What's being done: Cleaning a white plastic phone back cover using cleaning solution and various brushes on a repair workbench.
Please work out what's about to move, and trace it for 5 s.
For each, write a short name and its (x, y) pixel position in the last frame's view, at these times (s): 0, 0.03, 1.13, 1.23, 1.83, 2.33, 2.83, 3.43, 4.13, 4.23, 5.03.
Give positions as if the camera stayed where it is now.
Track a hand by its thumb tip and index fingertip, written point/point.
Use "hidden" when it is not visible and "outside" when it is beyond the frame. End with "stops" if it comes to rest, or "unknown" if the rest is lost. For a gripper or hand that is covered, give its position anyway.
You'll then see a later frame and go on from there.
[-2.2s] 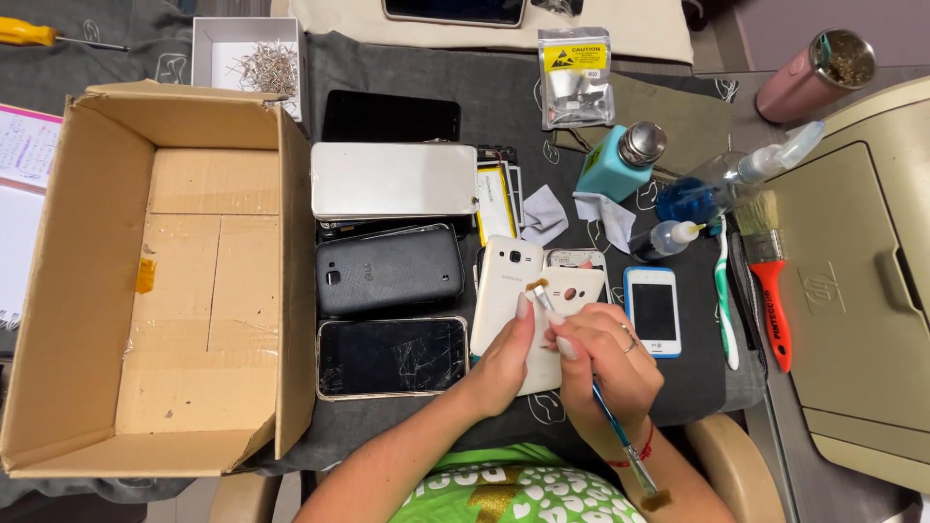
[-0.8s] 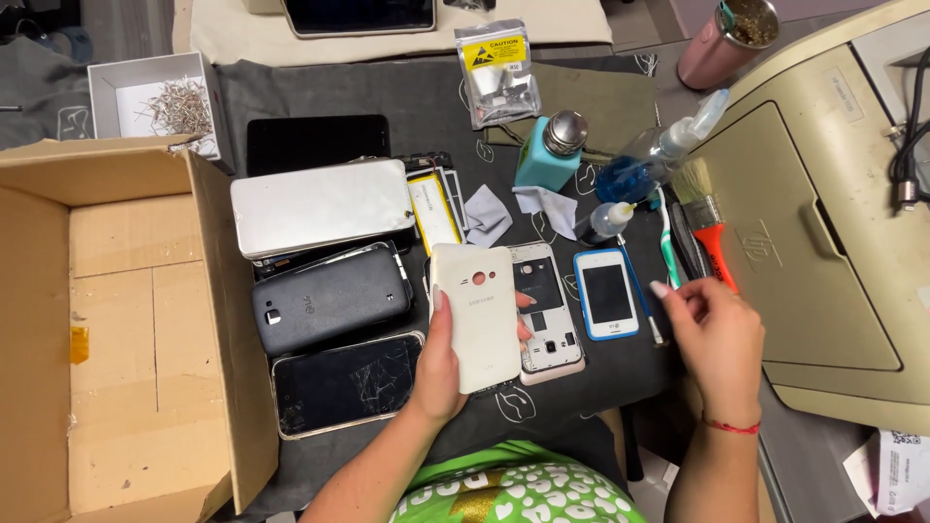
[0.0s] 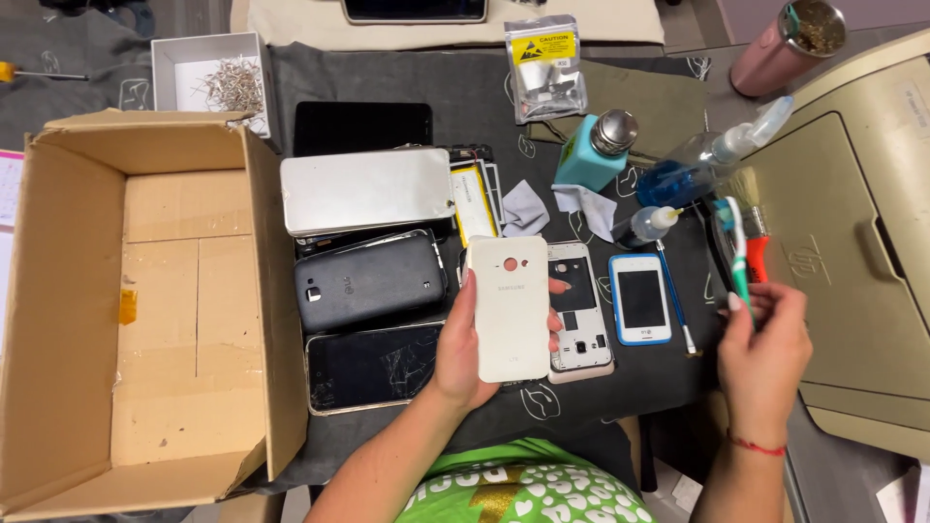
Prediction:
white Samsung phone back cover: (511, 308) (511, 309) (466, 284) (455, 280) (476, 288) (483, 294) (500, 297) (508, 307) (486, 293) (493, 302) (484, 316)
green and white toothbrush: (740, 272) (744, 273) (513, 387) (534, 364) (517, 367) (543, 335) (521, 340) (572, 300) (561, 345) (586, 351) (554, 339)
left hand: (470, 270)/(540, 257) (471, 270)/(539, 256) (409, 261)/(468, 238) (395, 264)/(468, 223) (416, 270)/(502, 241) (429, 278)/(506, 243) (446, 274)/(525, 251) (459, 292)/(516, 241) (467, 278)/(498, 249) (479, 281)/(471, 240) (450, 284)/(539, 253)
right hand: (742, 300)/(757, 289) (744, 303)/(761, 288) (552, 401)/(513, 373) (563, 384)/(535, 357) (552, 390)/(513, 354) (575, 356)/(551, 321) (547, 363)/(519, 334) (591, 323)/(579, 282) (579, 367)/(567, 329) (594, 368)/(596, 327) (583, 361)/(559, 327)

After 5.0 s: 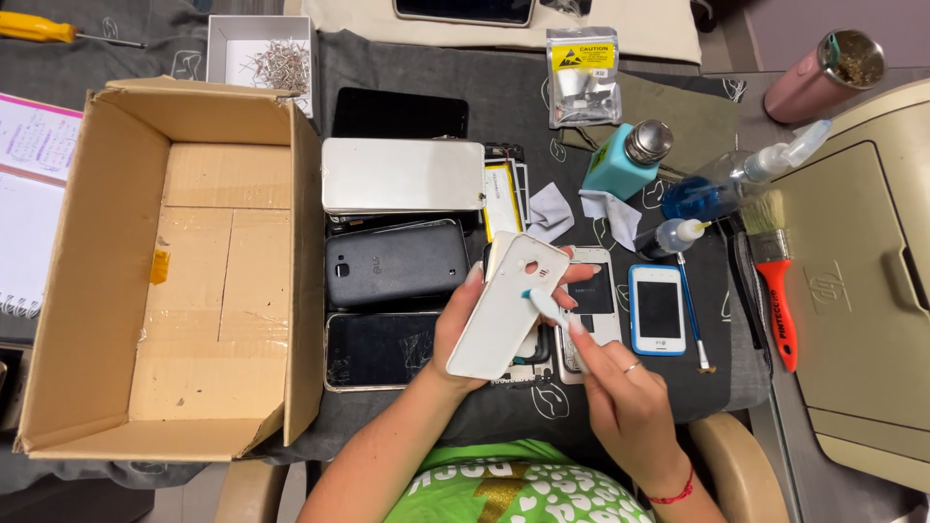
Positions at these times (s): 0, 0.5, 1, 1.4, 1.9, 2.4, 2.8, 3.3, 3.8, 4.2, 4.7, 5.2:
white Samsung phone back cover: (507, 307) (531, 312) (537, 321) (536, 319) (529, 311) (513, 301) (519, 302) (476, 280) (475, 281) (486, 287) (504, 294) (517, 307)
green and white toothbrush: (575, 334) (612, 333) (555, 326) (568, 325) (542, 337) (527, 357) (538, 336) (552, 369) (535, 383) (569, 343) (568, 332) (747, 325)
left hand: (478, 271)/(565, 251) (499, 260)/(551, 225) (509, 275)/(570, 245) (509, 275)/(565, 243) (485, 270)/(543, 232) (468, 253)/(534, 218) (478, 255)/(539, 221) (415, 243)/(470, 192) (414, 245)/(468, 192) (426, 250)/(488, 203) (449, 258)/(508, 214) (469, 266)/(529, 228)
right hand: (597, 364)/(577, 327) (616, 353)/(616, 312) (569, 358)/(549, 317) (587, 353)/(569, 313) (556, 371)/(535, 332) (547, 380)/(522, 348) (551, 360)/(529, 325) (578, 401)/(546, 356) (558, 405)/(523, 366) (586, 373)/(566, 329) (586, 367)/(569, 325) (750, 345)/(756, 318)

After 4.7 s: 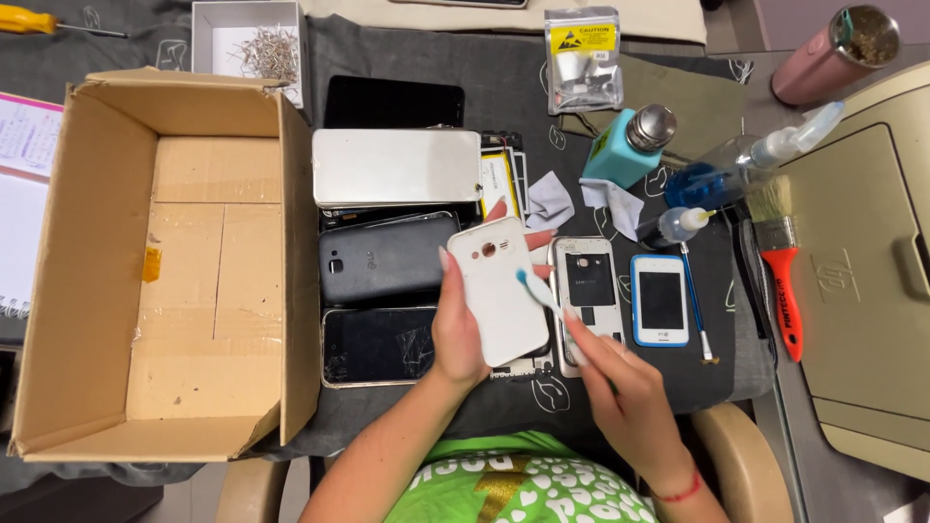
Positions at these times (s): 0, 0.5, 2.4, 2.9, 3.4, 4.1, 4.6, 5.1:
white Samsung phone back cover: (500, 291) (513, 303) hidden hidden (470, 315) (494, 303) (480, 298) (492, 311)
green and white toothbrush: (567, 327) (749, 317) (689, 302) stops
red-handled paintbrush: (780, 263) (780, 263) (771, 272) (759, 264) (777, 290) (742, 324) (742, 351) (598, 349)
left hand: (442, 254)/(503, 208) (463, 262)/(525, 221) unknown
right hand: (584, 363)/(567, 320) (752, 338)/(759, 310) (751, 340)/(762, 333) (722, 328)/(755, 338) (746, 354)/(755, 391) (725, 295)/(733, 277) (732, 344)/(707, 286) (582, 324)/(576, 283)

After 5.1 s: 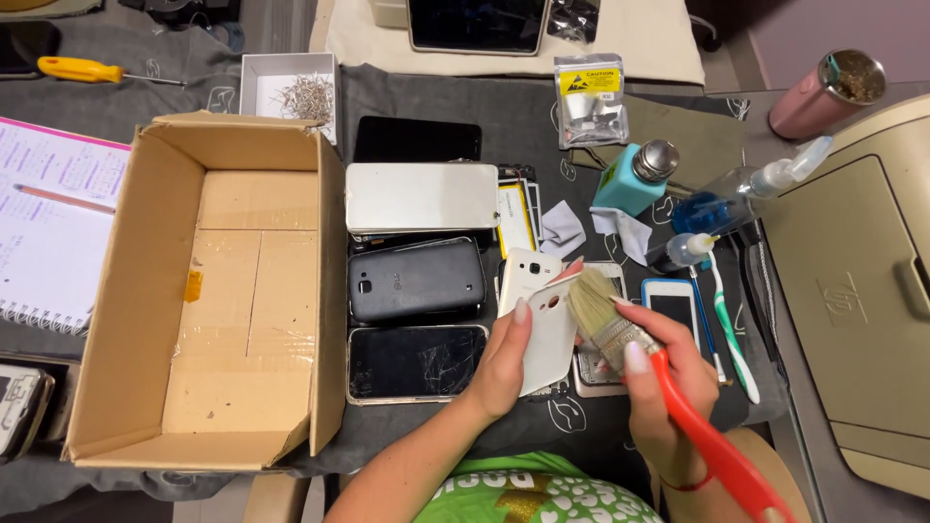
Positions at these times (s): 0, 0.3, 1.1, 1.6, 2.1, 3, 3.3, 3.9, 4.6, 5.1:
white Samsung phone back cover: (546, 338) (555, 363) (551, 349) (545, 343) (557, 363) (552, 354) (541, 343) (555, 357) (561, 360) (543, 345)
red-handled paintbrush: (661, 375) (652, 412) (590, 481) (627, 455) (622, 408) (663, 430) (643, 452) (678, 408) (638, 439) (628, 463)
left hand: (523, 302)/(580, 283) (549, 317)/(607, 310) (522, 301)/(589, 278) (508, 295)/(580, 269) (528, 324)/(601, 302) (516, 310)/(570, 307) (496, 297)/(565, 272) (527, 305)/(595, 292) (544, 310)/(608, 309) (507, 288)/(580, 278)
right hand: (637, 350)/(627, 311) (621, 380)/(601, 340) (564, 455)/(534, 442) (599, 432)/(567, 412) (592, 394)/(570, 352) (642, 400)/(615, 368) (609, 410)/(598, 427) (658, 365)/(630, 337) (603, 405)/(563, 394) (586, 429)/(564, 425)

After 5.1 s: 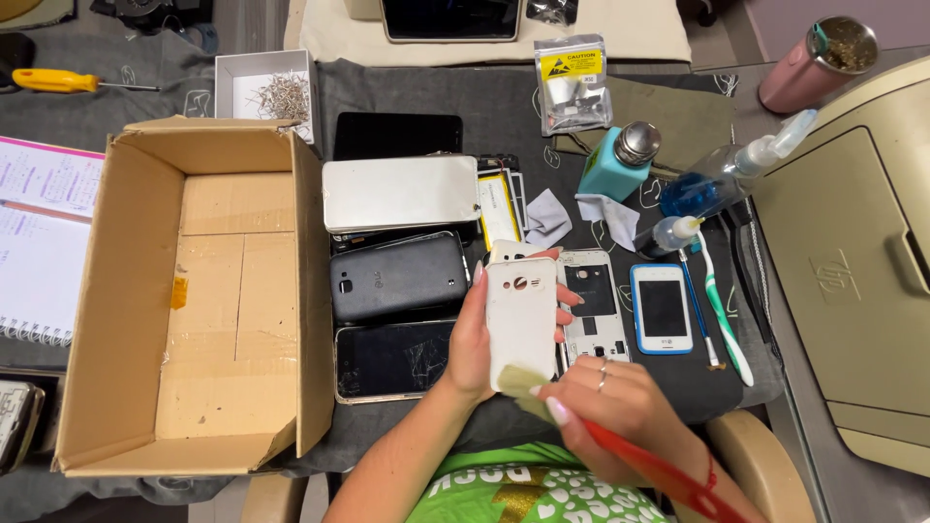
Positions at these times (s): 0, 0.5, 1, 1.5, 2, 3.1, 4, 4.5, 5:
white Samsung phone back cover: (522, 324) (515, 319) (522, 325) (533, 329) (546, 346) (526, 322) (508, 314) (524, 318) (521, 319)
red-handled paintbrush: (603, 436) (708, 430) (669, 374) (667, 368) (646, 389) (629, 412) (594, 439) (607, 424) (601, 434)
left hand: (483, 267)/(558, 256) (468, 268)/(542, 252) (479, 271)/(552, 260) (498, 278)/(565, 286) (530, 289)/(594, 288) (488, 282)/(558, 268) (458, 275)/(537, 247) (478, 282)/(557, 258) (467, 271)/(550, 253)
right hand: (560, 404)/(541, 402) (639, 390)/(605, 402) (620, 327)/(597, 341) (635, 314)/(603, 306) (614, 340)/(586, 326) (603, 376)/(582, 370) (561, 403)/(537, 401) (574, 394)/(547, 387) (573, 402)/(540, 389)

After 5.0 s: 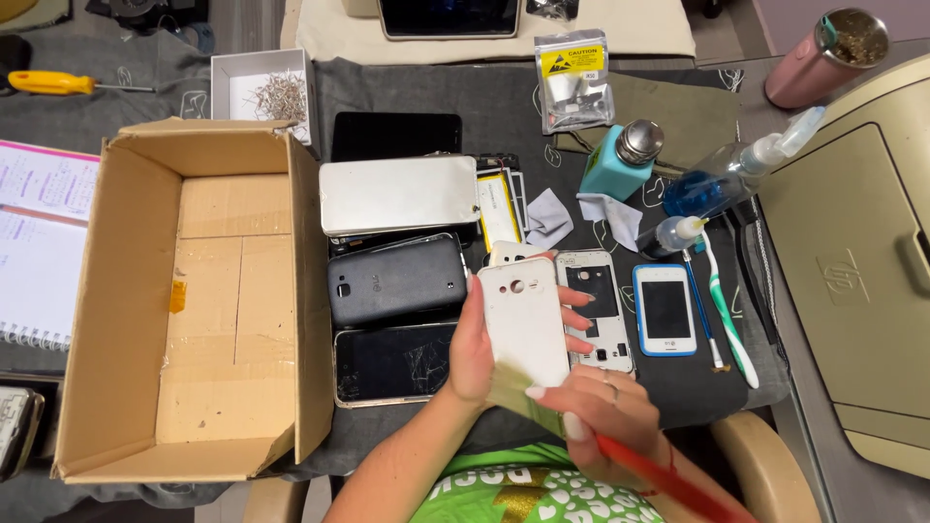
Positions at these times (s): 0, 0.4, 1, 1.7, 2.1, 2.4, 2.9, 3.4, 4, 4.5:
white Samsung phone back cover: (523, 324) (522, 327) (540, 343) (520, 319) (539, 321) (551, 318) (539, 311) (530, 296) (562, 292) (552, 285)
red-handled paintbrush: (604, 445) (630, 421) (655, 381) (672, 408) (746, 393) (760, 374) (629, 380) (625, 418) (616, 379) (597, 403)
left hand: (469, 275)/(553, 256) (480, 279)/(562, 265) (508, 291)/(601, 295) (479, 273)/(547, 244) (535, 300)/(552, 265) (534, 292)/(536, 285) (518, 287)/(529, 264) (500, 278)/(514, 255) (533, 297)/(547, 265) (529, 301)/(537, 257)
right hand: (576, 412)/(543, 397) (616, 382)/(592, 364) (631, 345)/(615, 325) (613, 376)/(585, 384) (719, 358)/(680, 359) (711, 360)/(721, 320) (584, 359)/(626, 337) (580, 404)/(605, 399) (577, 364)/(615, 336) (560, 383)/(593, 374)

